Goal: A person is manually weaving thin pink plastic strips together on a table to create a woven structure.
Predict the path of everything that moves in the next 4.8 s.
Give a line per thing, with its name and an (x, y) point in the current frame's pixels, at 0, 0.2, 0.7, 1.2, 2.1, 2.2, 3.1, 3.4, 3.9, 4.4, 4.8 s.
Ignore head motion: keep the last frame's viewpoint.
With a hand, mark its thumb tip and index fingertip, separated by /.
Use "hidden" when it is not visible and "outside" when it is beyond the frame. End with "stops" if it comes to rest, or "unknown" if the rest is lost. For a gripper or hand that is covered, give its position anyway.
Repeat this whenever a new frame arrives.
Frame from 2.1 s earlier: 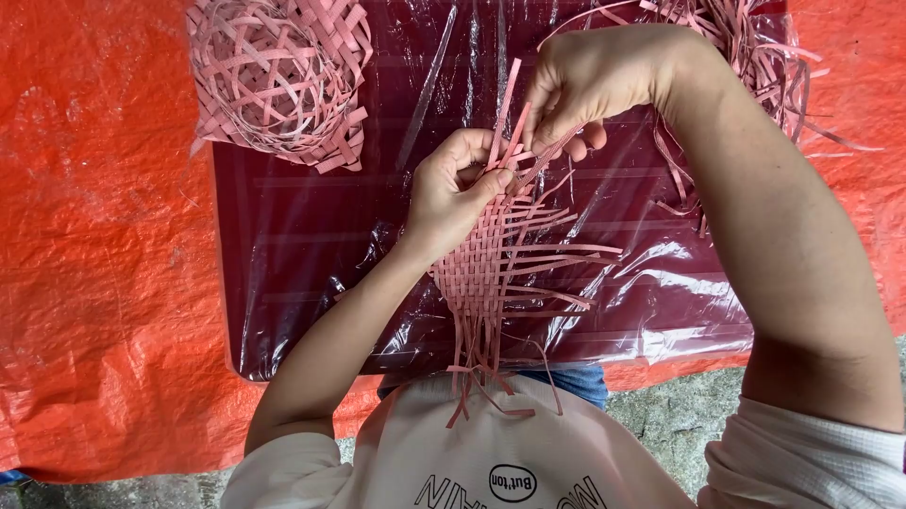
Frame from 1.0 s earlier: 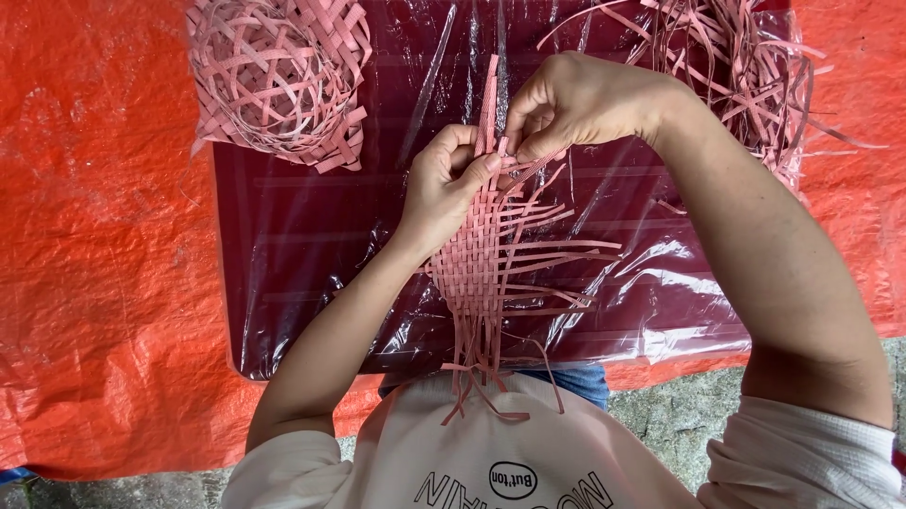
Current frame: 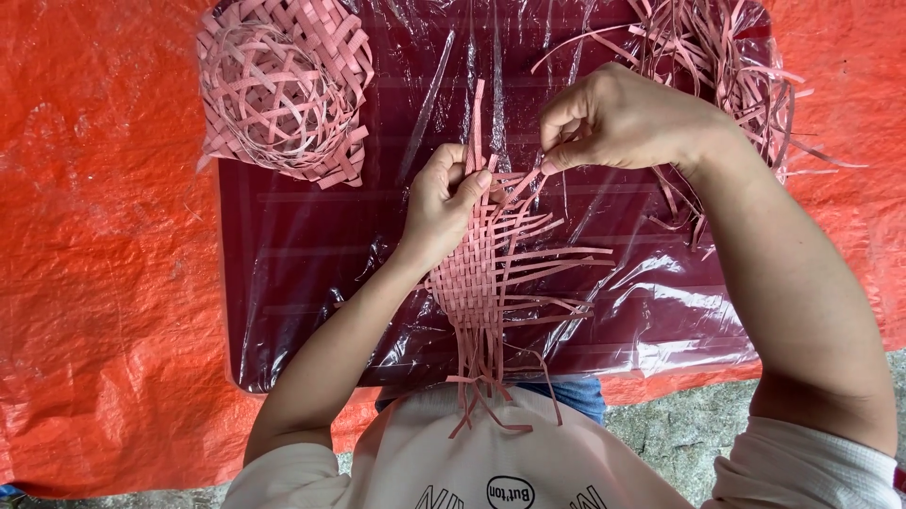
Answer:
flat pink woven panel with loose strip ends: (473, 266) (473, 267) (474, 267) (475, 267) (479, 262) (481, 251) (487, 241) (486, 242) (480, 241) stops
left hand: (488, 176)/(484, 167) (489, 176)/(485, 169) (486, 173)/(483, 166) (491, 177)/(486, 167) (497, 173)/(483, 152) (498, 202)/(480, 176) (500, 181)/(494, 136) (500, 179)/(488, 146) (498, 181)/(484, 144) (496, 175)/(485, 156) (495, 162)/(492, 152)
right hand: (548, 173)/(545, 165) (543, 174)/(548, 171) (544, 184)/(539, 177) (514, 173)/(520, 164) (511, 178)/(516, 153) (522, 169)/(533, 143) (516, 171)/(528, 151) (523, 161)/(525, 150) (524, 174)/(518, 170) (514, 177)/(510, 171) (510, 173)/(506, 166)

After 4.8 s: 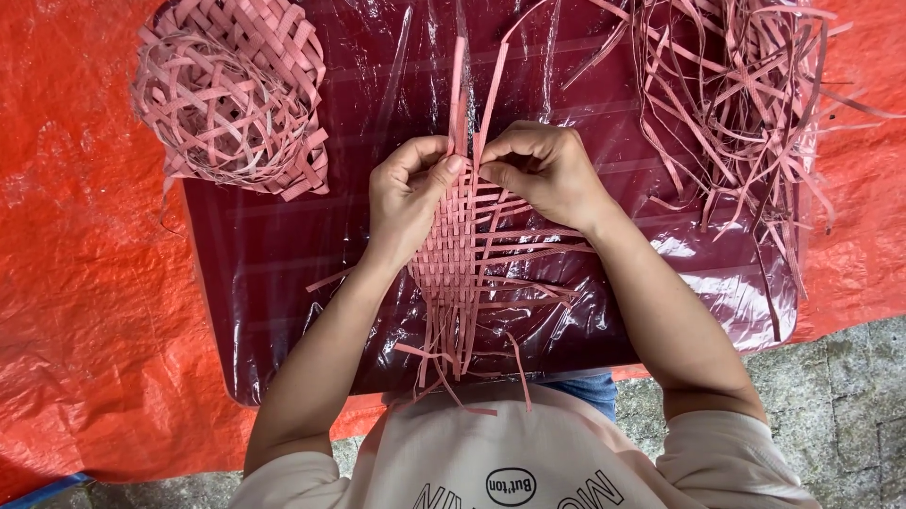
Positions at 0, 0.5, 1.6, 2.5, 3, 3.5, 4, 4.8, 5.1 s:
left hand: (460, 158)/(457, 147) (461, 158)/(457, 157) (478, 161)/(468, 143) (447, 148)/(458, 167) (483, 177)/(465, 148) (478, 174)/(460, 149) (480, 178)/(469, 155) (478, 181)/(463, 153) (476, 181)/(461, 150)
right hand: (478, 170)/(471, 163) (477, 173)/(472, 161) (480, 169)/(465, 158) (476, 169)/(468, 160) (474, 170)/(467, 152) (482, 165)/(468, 159) (497, 154)/(481, 139) (487, 149)/(485, 145) (485, 156)/(480, 142)

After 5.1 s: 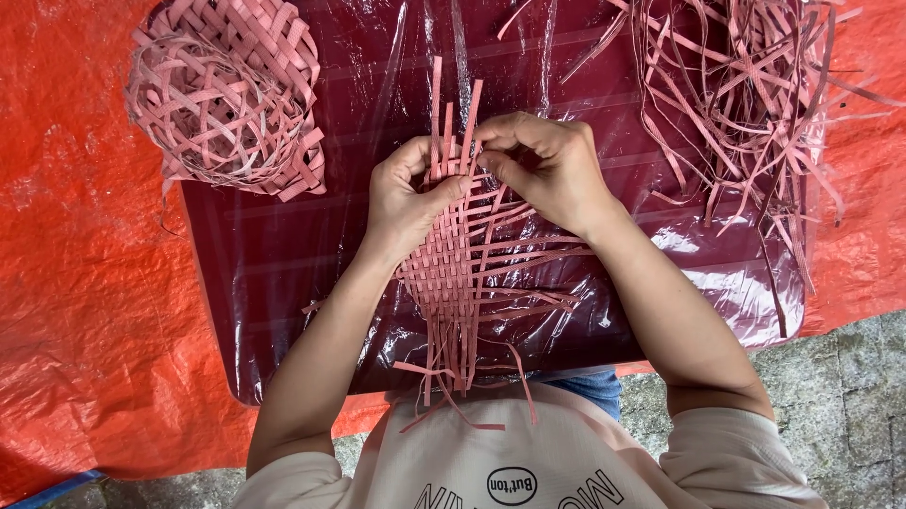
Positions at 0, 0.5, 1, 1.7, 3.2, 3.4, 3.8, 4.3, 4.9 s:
left hand: (473, 179)/(458, 148) (476, 174)/(458, 146) (471, 173)/(456, 145) (470, 169)/(452, 143) (474, 181)/(459, 149) (476, 182)/(461, 149) (452, 163)/(457, 166) (466, 171)/(466, 150) (414, 144)/(392, 115)
right hand: (482, 155)/(475, 140) (485, 168)/(475, 157) (485, 170)/(471, 127) (482, 157)/(488, 152) (483, 159)/(483, 139) (480, 166)/(479, 140) (477, 164)/(486, 119) (472, 169)/(475, 126) (505, 193)/(510, 93)

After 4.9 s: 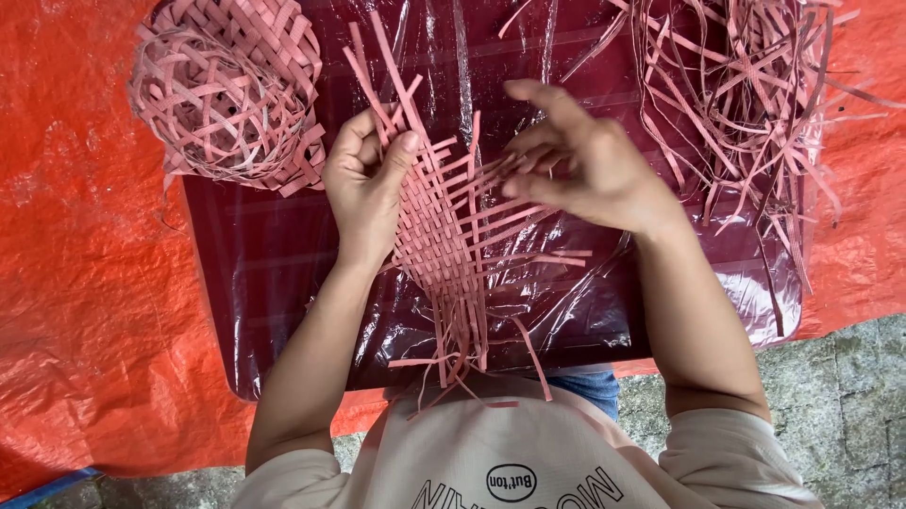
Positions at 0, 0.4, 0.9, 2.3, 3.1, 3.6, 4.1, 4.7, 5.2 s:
flat pink woven panel with loose strip ends: (436, 240) (428, 236) (435, 251) (417, 263) (428, 242) (426, 241) (425, 242) (431, 238) (418, 251)
left hand: (415, 140)/(393, 111) (398, 139)/(361, 117) (429, 159)/(396, 131) (441, 167)/(411, 133) (455, 200)/(439, 157) (464, 198)/(433, 139) (460, 201)/(450, 170) (463, 193)/(456, 173) (433, 160)/(427, 179)
right hand: (506, 188)/(511, 88) (526, 152)/(531, 94) (439, 114)/(434, 103) (447, 198)/(449, 198) (453, 156)/(456, 154) (443, 159)/(451, 160) (436, 148)/(447, 148) (450, 155)/(455, 157) (438, 172)/(445, 173)

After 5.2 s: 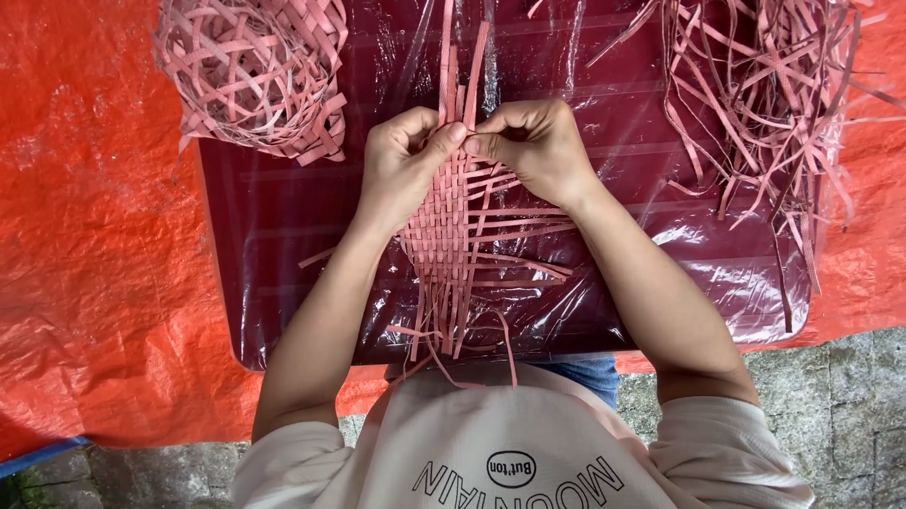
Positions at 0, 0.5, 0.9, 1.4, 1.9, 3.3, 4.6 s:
flat pink woven panel with loose strip ends: (439, 222) (439, 228) (439, 234) (439, 226) (443, 229) (417, 118) (498, 116)
left hand: (461, 130)/(453, 150) (468, 140)/(460, 143) (466, 135)/(440, 160) (462, 133)/(462, 123) (472, 147)/(448, 161) (300, 40)/(291, 40) (396, 80)/(391, 74)
right hand: (464, 143)/(471, 145) (456, 141)/(466, 139) (467, 149)/(467, 149) (470, 143)/(471, 140) (467, 139)/(475, 140) (635, 135)/(605, 105) (542, 144)/(540, 127)

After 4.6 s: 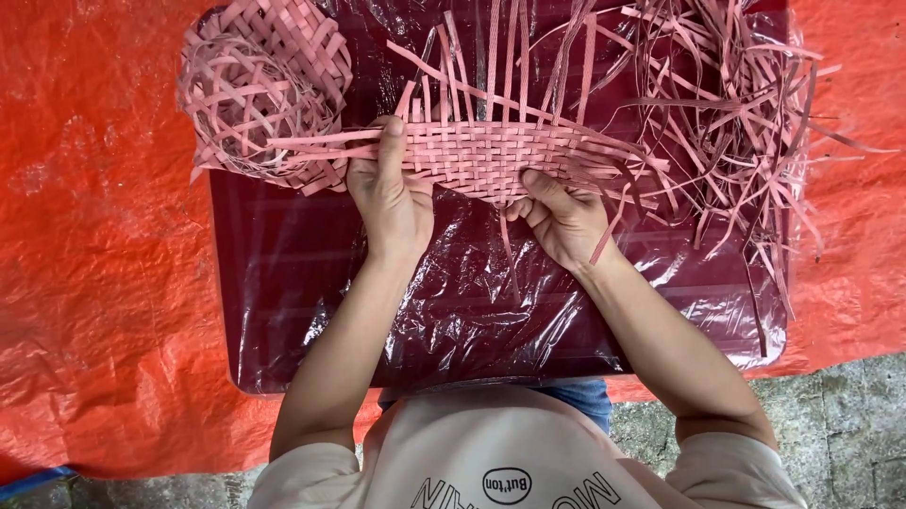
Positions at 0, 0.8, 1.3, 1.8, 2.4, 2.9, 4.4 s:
flat pink woven panel with loose strip ends: (488, 157) (488, 160) (468, 158) (486, 179) (511, 205) (506, 213) (469, 188)
left hand: (396, 127)/(391, 120) (399, 129)/(391, 126) (373, 123)/(361, 128) (404, 132)/(400, 120) (441, 150)/(441, 140) (442, 149)/(433, 190) (398, 133)/(370, 121)
right hand: (529, 181)/(527, 165) (524, 176)/(521, 163) (524, 222)/(499, 204) (759, 104)/(767, 88) (487, 90)/(473, 37) (447, 153)/(445, 165) (513, 199)/(542, 182)

